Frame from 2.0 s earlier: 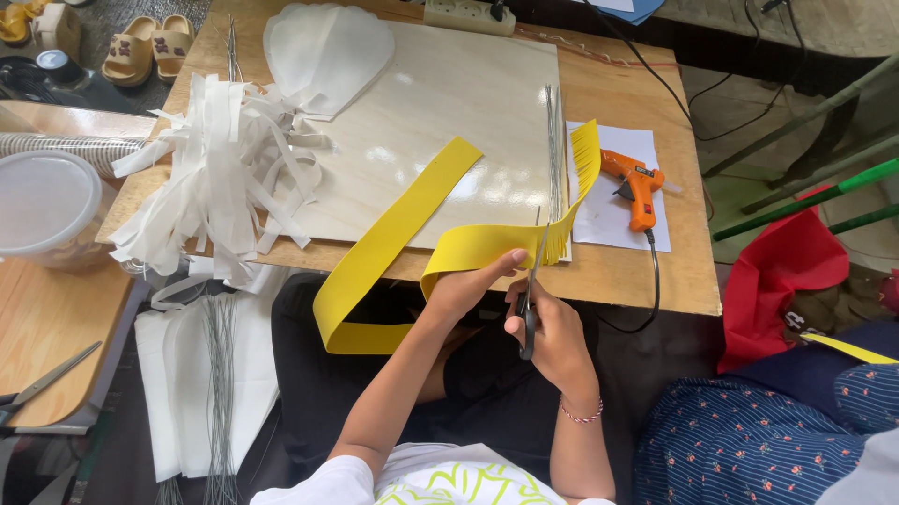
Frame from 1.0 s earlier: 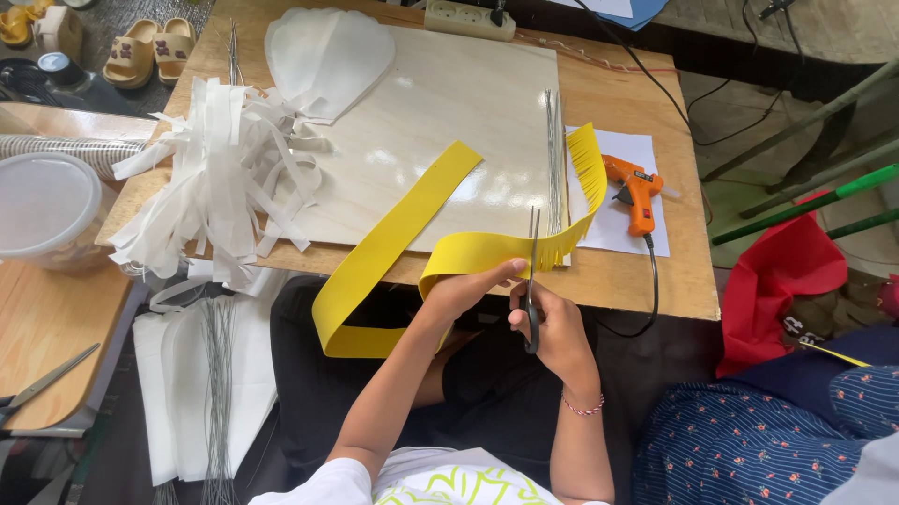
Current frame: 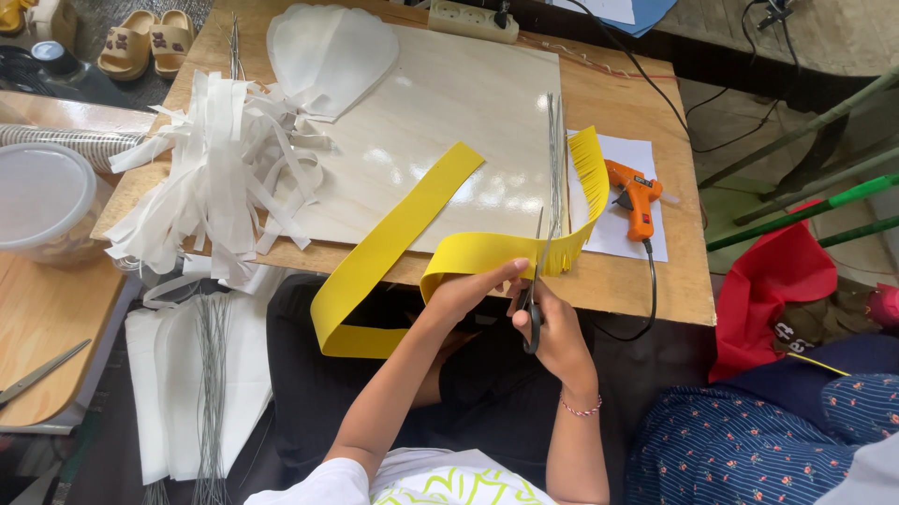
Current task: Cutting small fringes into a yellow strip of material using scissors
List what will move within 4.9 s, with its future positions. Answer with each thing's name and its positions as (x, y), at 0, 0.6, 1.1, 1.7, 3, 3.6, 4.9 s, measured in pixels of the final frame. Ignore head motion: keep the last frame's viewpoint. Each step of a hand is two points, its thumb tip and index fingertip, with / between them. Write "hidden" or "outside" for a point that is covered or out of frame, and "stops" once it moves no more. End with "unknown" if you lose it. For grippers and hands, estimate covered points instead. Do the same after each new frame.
left hand: (523, 261)/(515, 277) (525, 257)/(515, 249) (524, 260)/(512, 250) (528, 267)/(518, 256) (520, 256)/(519, 260) (521, 256)/(518, 260) (533, 272)/(522, 249)
right hand: (510, 311)/(509, 299) (497, 324)/(508, 306) (495, 320)/(512, 314) (498, 314)/(509, 309) (500, 323)/(507, 305) (499, 316)/(512, 312) (508, 304)/(514, 305)

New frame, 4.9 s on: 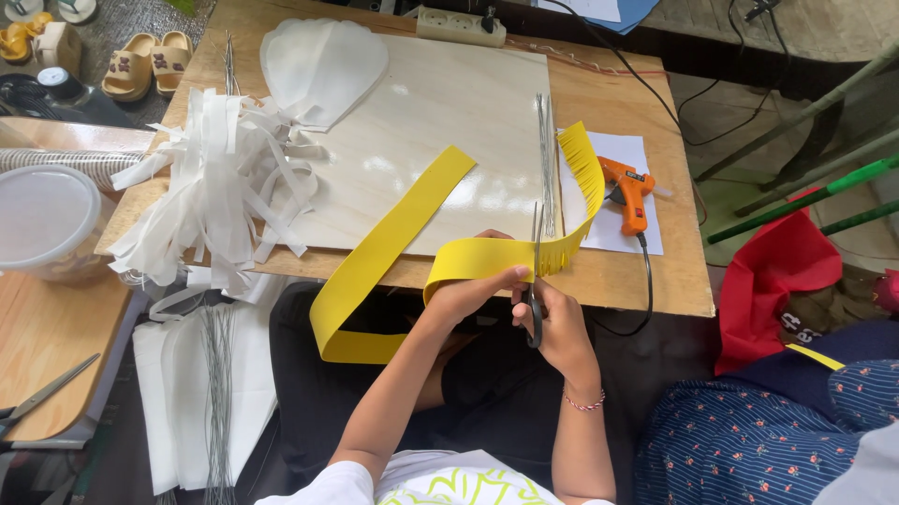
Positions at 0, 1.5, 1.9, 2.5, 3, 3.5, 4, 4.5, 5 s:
left hand: (530, 271)/(519, 249) (519, 260)/(509, 248) (521, 260)/(510, 250) (532, 256)/(521, 270) (525, 266)/(516, 281) (525, 261)/(515, 257) (520, 259)/(510, 253) (524, 266)/(513, 250) (529, 275)/(520, 257)
right hand: (505, 304)/(513, 305) (494, 322)/(511, 318) (494, 319)/(510, 313) (497, 310)/(511, 307) (504, 310)/(507, 302) (505, 325)/(510, 310) (499, 319)/(513, 312) (500, 319)/(510, 311) (505, 313)/(516, 311)

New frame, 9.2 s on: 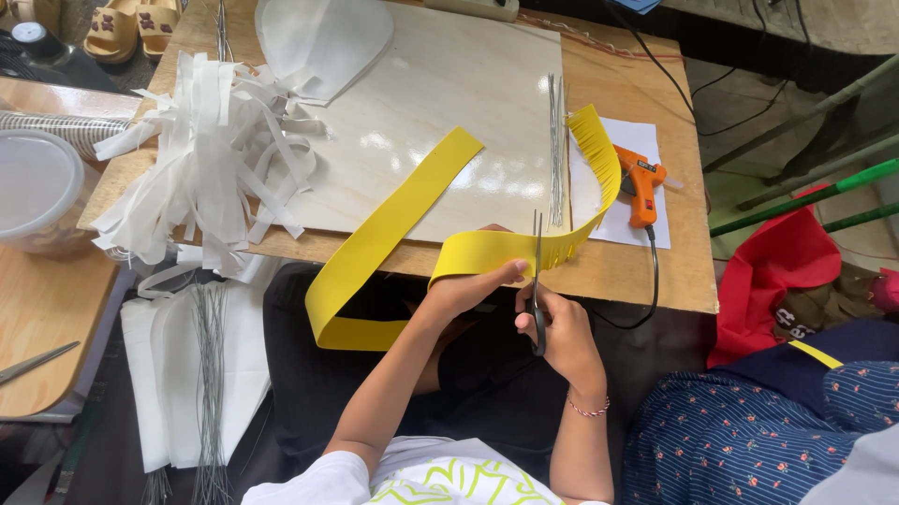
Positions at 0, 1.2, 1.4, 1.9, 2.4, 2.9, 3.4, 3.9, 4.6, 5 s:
black-handled scissors: (537, 290) (520, 300) (522, 296) (521, 296) (526, 294) (530, 288) (535, 285) (515, 311) (525, 296) (526, 289)
left hand: (527, 269)/(520, 247) (517, 238)/(512, 242) (515, 250)/(510, 232) (513, 251)/(508, 233) (518, 256)/(511, 237) (523, 265)/(516, 246) (529, 271)/(521, 248) (514, 255)/(508, 236) stops
right hand: (508, 316)/(516, 311) (488, 333)/(502, 309) (494, 332)/(501, 311) (495, 331)/(501, 311) (500, 325)/(510, 320) (503, 316)/(512, 309) (507, 307)/(511, 306) (491, 348)/(497, 330) (499, 321)/(508, 321) (500, 314)/(504, 314)

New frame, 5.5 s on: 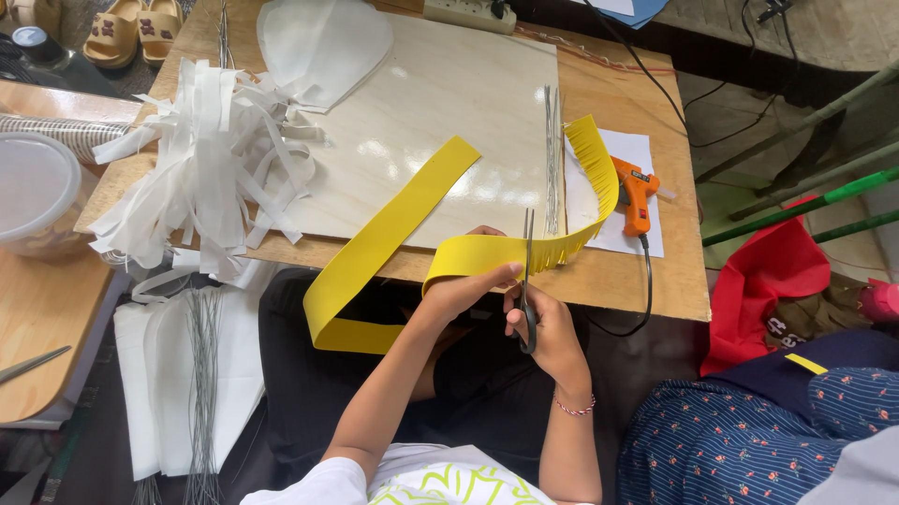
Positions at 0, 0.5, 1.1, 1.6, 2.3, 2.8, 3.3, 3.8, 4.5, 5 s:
left hand: (517, 267)/(507, 244) (518, 258)/(508, 248) (518, 259)/(510, 246) (516, 259)/(506, 243) (527, 272)/(516, 254) (527, 273)/(518, 257) (523, 249)/(516, 247) (521, 255)/(511, 245) (522, 258)/(510, 247) (524, 262)/(512, 249)
right hand: (499, 309)/(501, 312) (505, 331)/(498, 312) (499, 328)/(497, 316) (490, 326)/(504, 319) (497, 319)/(505, 315) (503, 307)/(505, 304) (495, 325)/(500, 311) stops

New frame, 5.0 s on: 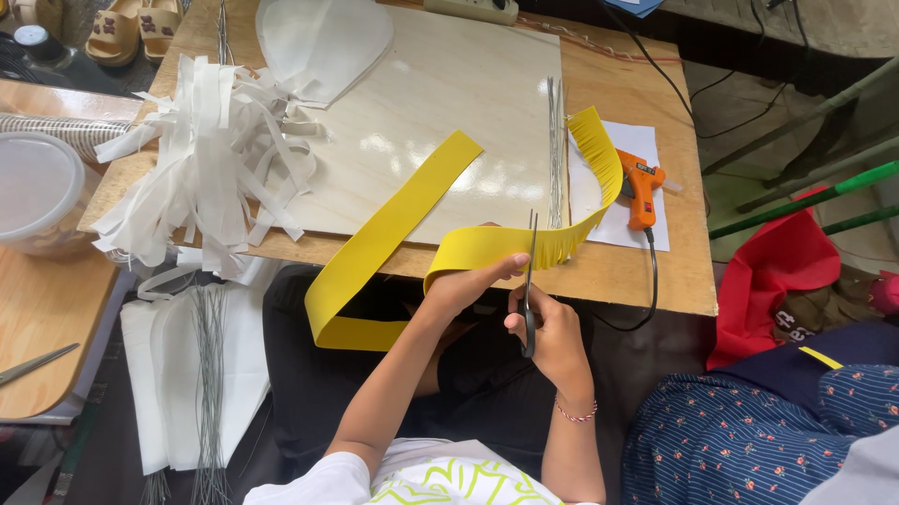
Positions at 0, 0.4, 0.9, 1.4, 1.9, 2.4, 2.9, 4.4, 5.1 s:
left hand: (527, 257)/(515, 243) (522, 255)/(513, 261) (534, 262)/(523, 253) (530, 267)/(517, 264) (519, 250)/(508, 237) (524, 251)/(513, 242) stops

